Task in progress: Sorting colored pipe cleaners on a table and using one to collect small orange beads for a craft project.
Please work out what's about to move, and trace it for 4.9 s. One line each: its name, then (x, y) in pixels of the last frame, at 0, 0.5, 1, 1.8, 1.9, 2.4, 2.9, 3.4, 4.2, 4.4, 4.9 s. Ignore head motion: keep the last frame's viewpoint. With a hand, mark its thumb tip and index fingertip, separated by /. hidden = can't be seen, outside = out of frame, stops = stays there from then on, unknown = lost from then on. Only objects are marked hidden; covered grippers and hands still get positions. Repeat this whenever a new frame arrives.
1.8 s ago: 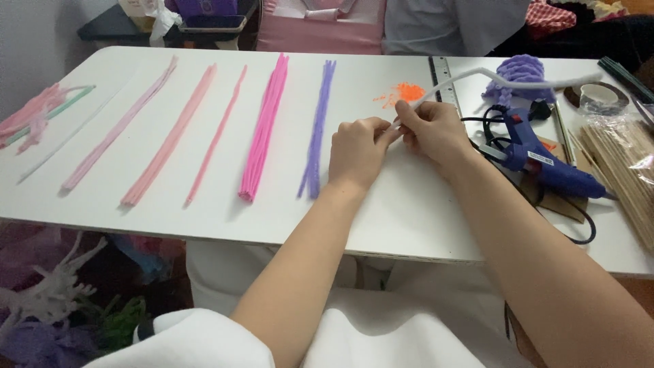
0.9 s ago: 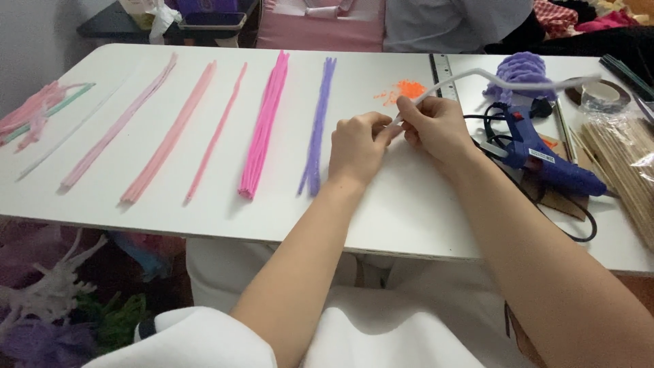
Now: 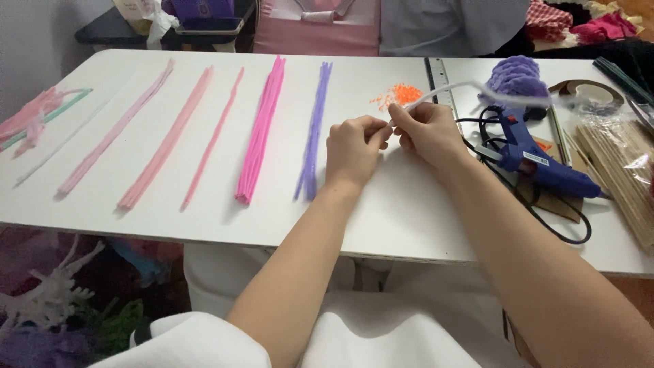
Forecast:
white pipe cleaner: (466, 85) (465, 85) (459, 89) (416, 74) (416, 75) (410, 76) (409, 78) (407, 82) (390, 78) (390, 83) (384, 83)
left hand: (387, 131)/(387, 128) (390, 137)/(392, 139) (393, 133)/(391, 135) (384, 120)/(387, 132) (383, 120)/(386, 133) (369, 116)/(383, 131) (380, 116)/(388, 133) (382, 124)/(389, 141) (388, 132)/(387, 144) (390, 139)/(389, 150) (386, 131)/(383, 143)
right hand: (390, 103)/(398, 127) (400, 103)/(403, 121) (396, 102)/(400, 122) (383, 100)/(389, 117) (383, 97)/(387, 116) (381, 99)/(384, 120) (385, 94)/(383, 118) (378, 104)/(379, 128) (369, 112)/(379, 133) (372, 115)/(382, 139) (367, 117)/(380, 141)

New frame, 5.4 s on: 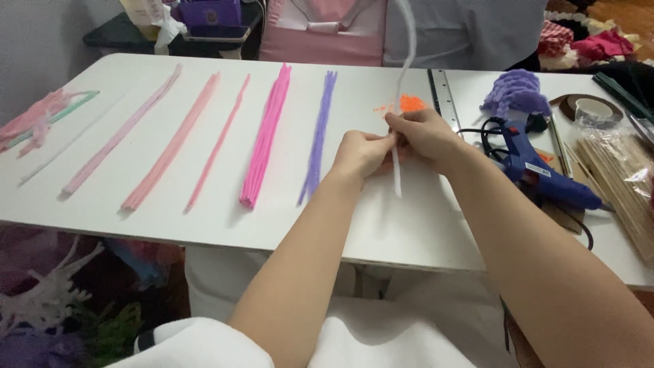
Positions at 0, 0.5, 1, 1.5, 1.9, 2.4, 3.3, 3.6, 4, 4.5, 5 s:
white pipe cleaner: (400, 88) (405, 91) (405, 94) (407, 97) (407, 98) (406, 110) (401, 113) (403, 113) (400, 111) (398, 118) (392, 122)
left hand: (397, 139)/(393, 146) (403, 139)/(397, 146) (397, 138)/(392, 144) (401, 140)/(395, 146) (390, 125)/(396, 148) (393, 129)/(393, 141) (396, 124)/(393, 144) (397, 134)/(394, 147) (387, 120)/(390, 145) (395, 134)/(397, 149) (388, 125)/(391, 142)
right hand: (381, 119)/(391, 139) (388, 114)/(393, 135) (390, 112)/(392, 127) (386, 116)/(389, 134) (389, 115)/(391, 134) stops

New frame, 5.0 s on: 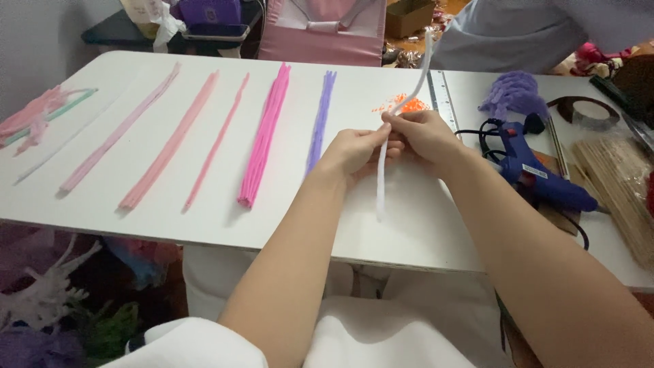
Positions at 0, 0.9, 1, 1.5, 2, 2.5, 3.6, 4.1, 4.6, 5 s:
white pipe cleaner: (389, 121) (383, 132) (383, 135) (385, 148) (385, 153) (381, 157) (380, 169) (378, 174) (382, 182) (386, 185)
right hand: (387, 110)/(387, 131) (385, 112)/(385, 126) (385, 110)/(384, 123) (389, 112)/(389, 127) (383, 120)/(381, 130) (388, 116)/(385, 128) (387, 119)/(385, 138) (383, 115)/(388, 138) (386, 125)/(389, 140) (386, 127)/(387, 141)

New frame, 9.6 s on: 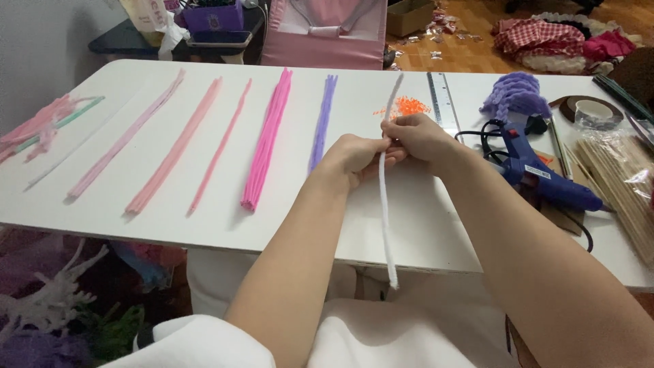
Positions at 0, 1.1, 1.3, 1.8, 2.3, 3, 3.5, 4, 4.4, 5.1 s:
white pipe cleaner: (382, 172) (387, 177) (387, 178) (382, 174) (388, 175) (394, 177) (395, 166) (380, 107) (374, 112) (380, 117)
left hand: (387, 138)/(389, 151) (383, 134)/(389, 151) (388, 138)/(388, 152) (395, 139)/(394, 149) (389, 146)/(387, 147) (391, 138)/(388, 149) (380, 128)/(377, 133) (339, 95)/(344, 94) (352, 100)/(350, 102) (361, 107)/(356, 109)
right hand: (381, 124)/(384, 141) (378, 124)/(382, 139) (378, 123)/(381, 138) (376, 123)/(381, 137) (380, 126)/(384, 138) (384, 127)/(382, 137) (381, 117)/(379, 135) (402, 118)/(405, 123) (396, 118)/(393, 122) (392, 122)/(388, 118)

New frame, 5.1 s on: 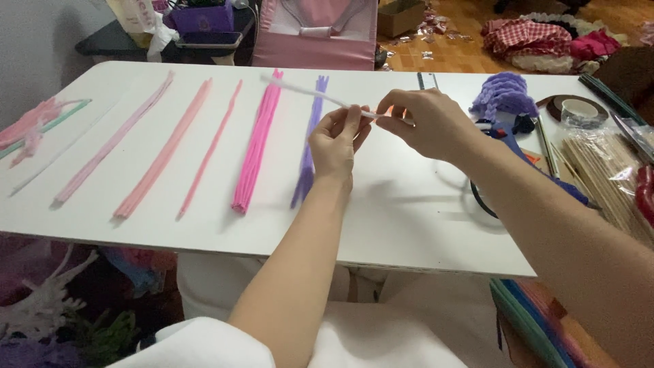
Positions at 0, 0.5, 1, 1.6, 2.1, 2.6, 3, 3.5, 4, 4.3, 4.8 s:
white pipe cleaner: (374, 116) (374, 116) (386, 118) (406, 108) (423, 114) (435, 114) (439, 115) (435, 128) (442, 121) (444, 130) (445, 134)
left hand: (355, 105)/(350, 108) (353, 109)/(348, 109) (360, 111)/(355, 112) (359, 111)/(357, 109) (379, 115)/(369, 113) (382, 121)/(376, 122) (386, 126)/(383, 126) stops
right hand: (386, 120)/(382, 116) (383, 119)/(387, 126) (378, 122)/(385, 121) (393, 113)/(398, 110) (387, 119)/(390, 119) (405, 121)/(409, 121) (410, 122)/(416, 124) (408, 130)/(411, 128) (417, 129)/(422, 130) (404, 134)/(405, 125) (394, 131)/(397, 128)

